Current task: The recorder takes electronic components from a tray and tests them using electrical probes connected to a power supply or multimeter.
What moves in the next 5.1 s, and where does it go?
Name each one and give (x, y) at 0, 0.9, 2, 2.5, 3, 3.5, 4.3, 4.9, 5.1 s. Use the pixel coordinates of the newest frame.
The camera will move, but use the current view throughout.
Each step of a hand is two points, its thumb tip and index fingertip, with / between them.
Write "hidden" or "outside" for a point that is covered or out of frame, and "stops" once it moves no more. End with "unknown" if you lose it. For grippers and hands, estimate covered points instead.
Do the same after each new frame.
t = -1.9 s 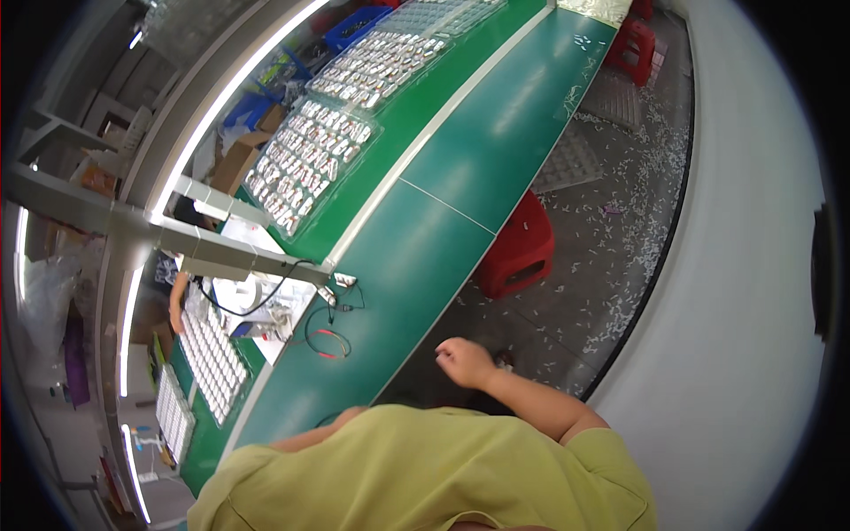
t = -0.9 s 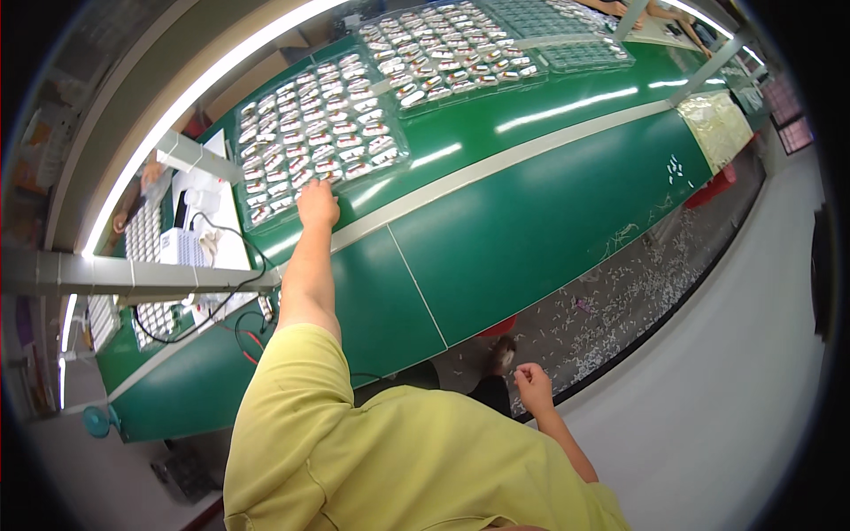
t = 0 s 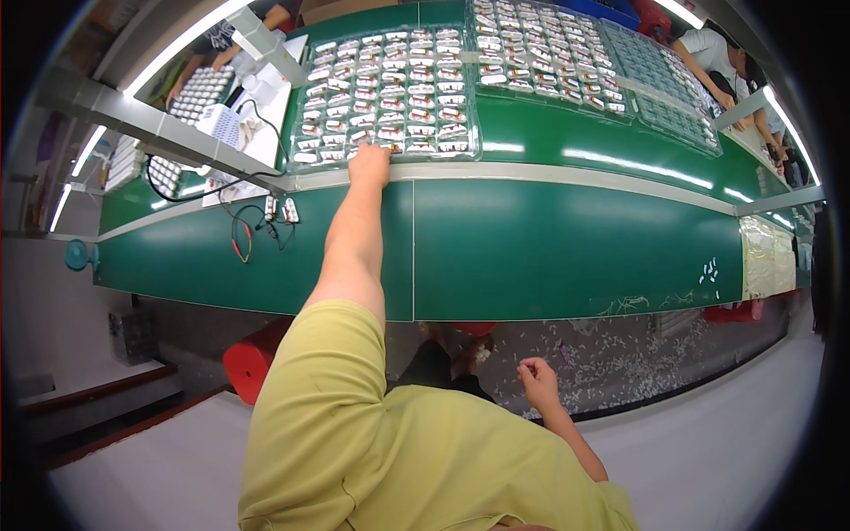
clear plastic tray of components: (382, 97) (411, 193) (429, 212) (413, 232) (406, 217) (409, 217) (383, 247) stops
clear plastic tray of components: (545, 50) (545, 50) (545, 50) (545, 50) (545, 50) (531, 67) (542, 147) (518, 167) (470, 193)
left hand: (383, 162)/(386, 159) (424, 282)/(428, 273) (315, 246)/(325, 228) (370, 348)/(378, 331) (404, 321)/(401, 301) (446, 300)/(438, 283) (435, 194)/(430, 195) (418, 159)/(395, 166) (372, 187)/(350, 194)
right hand: (521, 368)/(522, 365) (520, 261)/(536, 266) (472, 315)/(499, 288) (542, 253)/(549, 258) (536, 155)/(539, 154) (525, 99)/(528, 97) (575, 196)/(586, 190) (620, 168)/(616, 173) (594, 191)/(590, 197)

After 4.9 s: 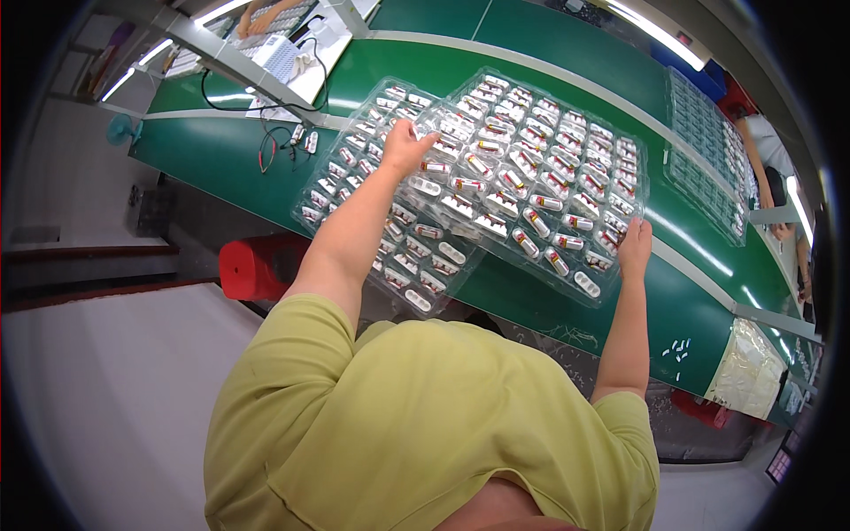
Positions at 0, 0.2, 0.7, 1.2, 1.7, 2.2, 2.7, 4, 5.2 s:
clear plastic tray of components: (388, 202) (388, 202) (421, 198) (420, 234) (396, 255) (372, 248) (354, 260) (362, 232) (445, 317)
clear plastic tray of components: (529, 179) (462, 190) (386, 198) (383, 238) (365, 261) (349, 254) (348, 264) (362, 222) (411, 277)
small white battery module: (312, 141) (312, 141) (312, 141) (312, 141) (312, 141) (312, 141) (312, 141) (312, 141) (614, 225)
small white battery module: (297, 134) (297, 134) (297, 134) (297, 134) (297, 134) (297, 134) (297, 134) (297, 134) (585, 198)
left hand: (436, 139)/(414, 138) (386, 151)/(365, 151) (333, 176)/(329, 172) (330, 230)/(339, 238) (319, 269)/(325, 252) (306, 287)/(300, 272) (289, 307)/(279, 295) (295, 290)/(280, 286) (531, 333)/(531, 325)
right hand: (634, 219)/(629, 221) (594, 231)/(590, 234) (502, 250)/(509, 260) (515, 283)/(506, 289) (501, 276)/(500, 270) (491, 236)/(499, 224) (445, 208)/(446, 201) (524, 276)/(525, 273) (616, 252)/(620, 252)

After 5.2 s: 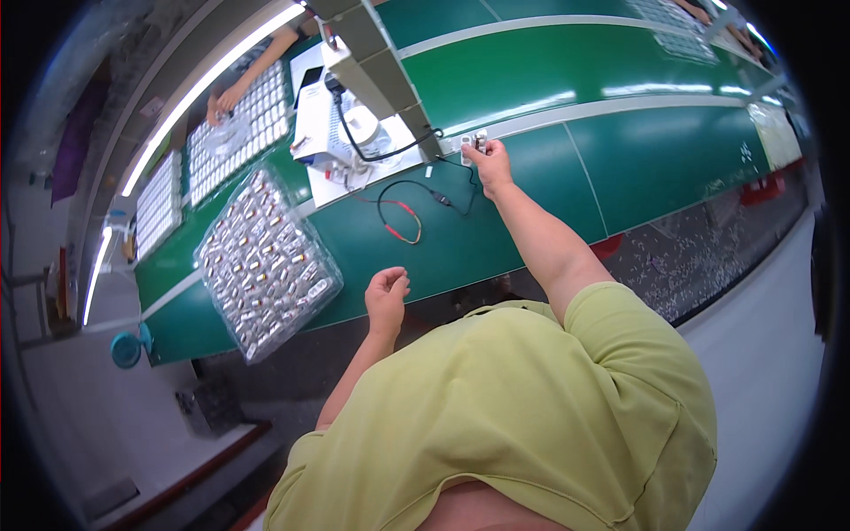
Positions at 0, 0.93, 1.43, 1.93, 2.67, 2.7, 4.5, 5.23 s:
small white battery module: (482, 141) (638, 288) (728, 190) (701, 82) (679, 44) (679, 44) hidden hidden
small white battery module: (467, 150) (580, 265) (631, 222) (595, 225) (614, 186) (618, 178) hidden hidden
left hand: (404, 275)/(402, 268) (646, 273)/(642, 276) (682, 205)/(676, 204) (665, 173)/(663, 178) (688, 134)/(675, 127) (689, 128)/(677, 121) (613, 320)/(602, 318) (449, 382)/(447, 380)
right hand: (461, 147)/(476, 147) (642, 291)/(639, 288) (715, 196)/(708, 192) (692, 85)/(694, 85) (681, 71)/(674, 66) (682, 81)/(675, 76) (632, 227)/(628, 226) (464, 218)/(464, 216)

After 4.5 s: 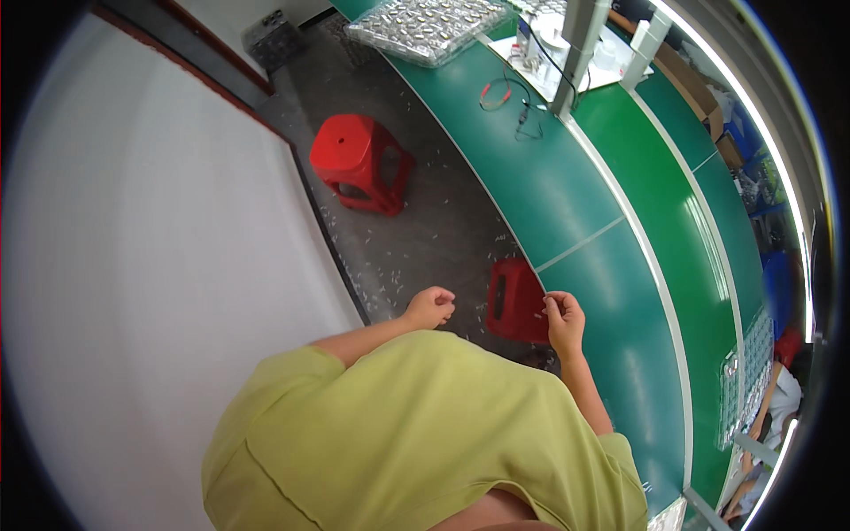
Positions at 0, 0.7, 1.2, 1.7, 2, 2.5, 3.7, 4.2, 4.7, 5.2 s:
red plastic stool: (359, 162) (359, 162) (359, 162) (345, 133) (344, 120) hidden hidden hidden hidden hidden
red and black test cable: (510, 102) (510, 102) (517, 111) (529, 133) (514, 102) stops
left hand: (452, 306)/(451, 297) (362, 168)/(363, 169) (340, 164)/(334, 166) (328, 129)/(324, 132) (314, 116)/(309, 120) (324, 72)/(318, 76) (339, 64)/(335, 68) (344, 91)/(343, 100) (344, 99)/(347, 109) (346, 79)/(346, 89)
right hand: (548, 295)/(548, 292) (511, 141)/(513, 141) (540, 125)/(551, 123) (544, 140)/(563, 142) (497, 109)/(506, 110) (363, 206)/(359, 210) (394, 198)/(392, 203) (421, 140)/(428, 141) (402, 122)/(412, 124) (407, 117)/(414, 122)

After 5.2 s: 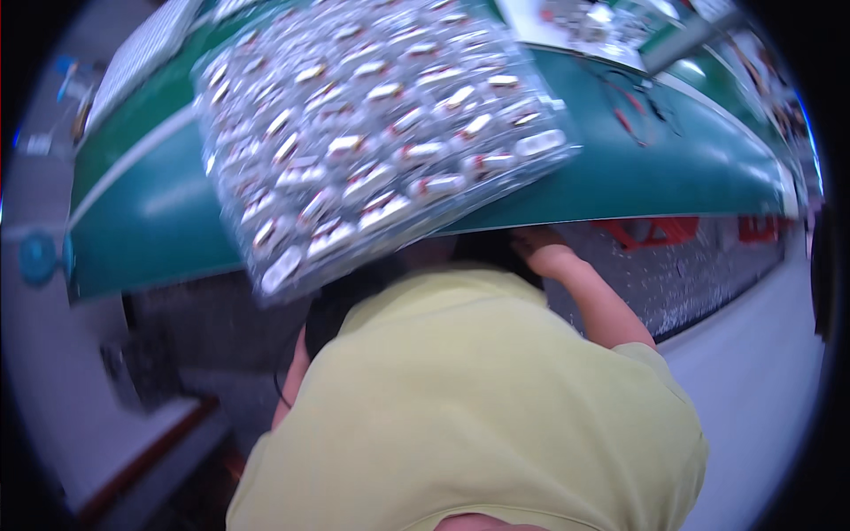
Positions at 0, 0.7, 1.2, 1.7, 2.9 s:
clear plastic tray of components: (372, 126) (380, 127) (363, 92) stops
red and black test cable: (635, 106) (635, 106) (680, 171) hidden (625, 115)
left hand: (309, 318)/(330, 323) (252, 248)/(252, 242) (225, 228)/(195, 228) (536, 192)/(532, 172) (480, 76)/(489, 71)
right hand: (517, 245)/(518, 238) (651, 91)/(649, 84) (698, 127)/(696, 123) (728, 222)/(730, 213) (504, 66)/(488, 61)

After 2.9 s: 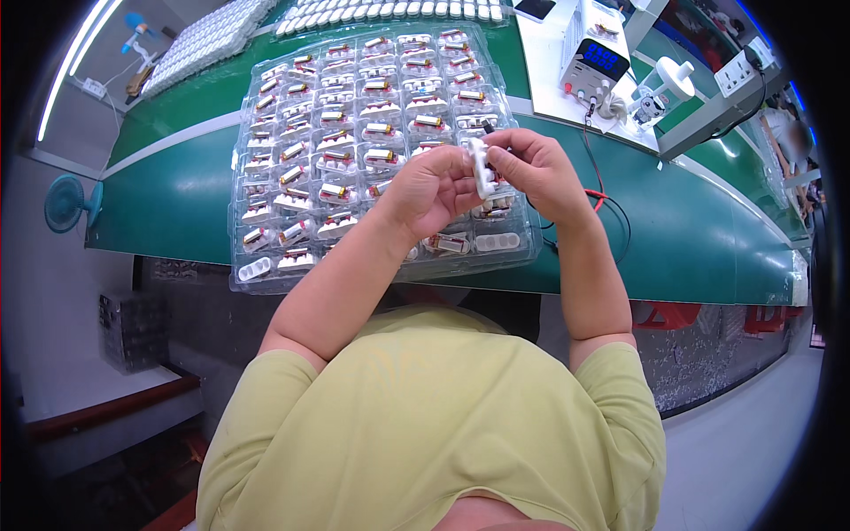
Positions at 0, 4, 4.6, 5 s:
red and black test cable: (600, 210) (760, 301) (617, 213) (610, 206)
small white battery module: (481, 167) hidden (484, 154) (501, 159)

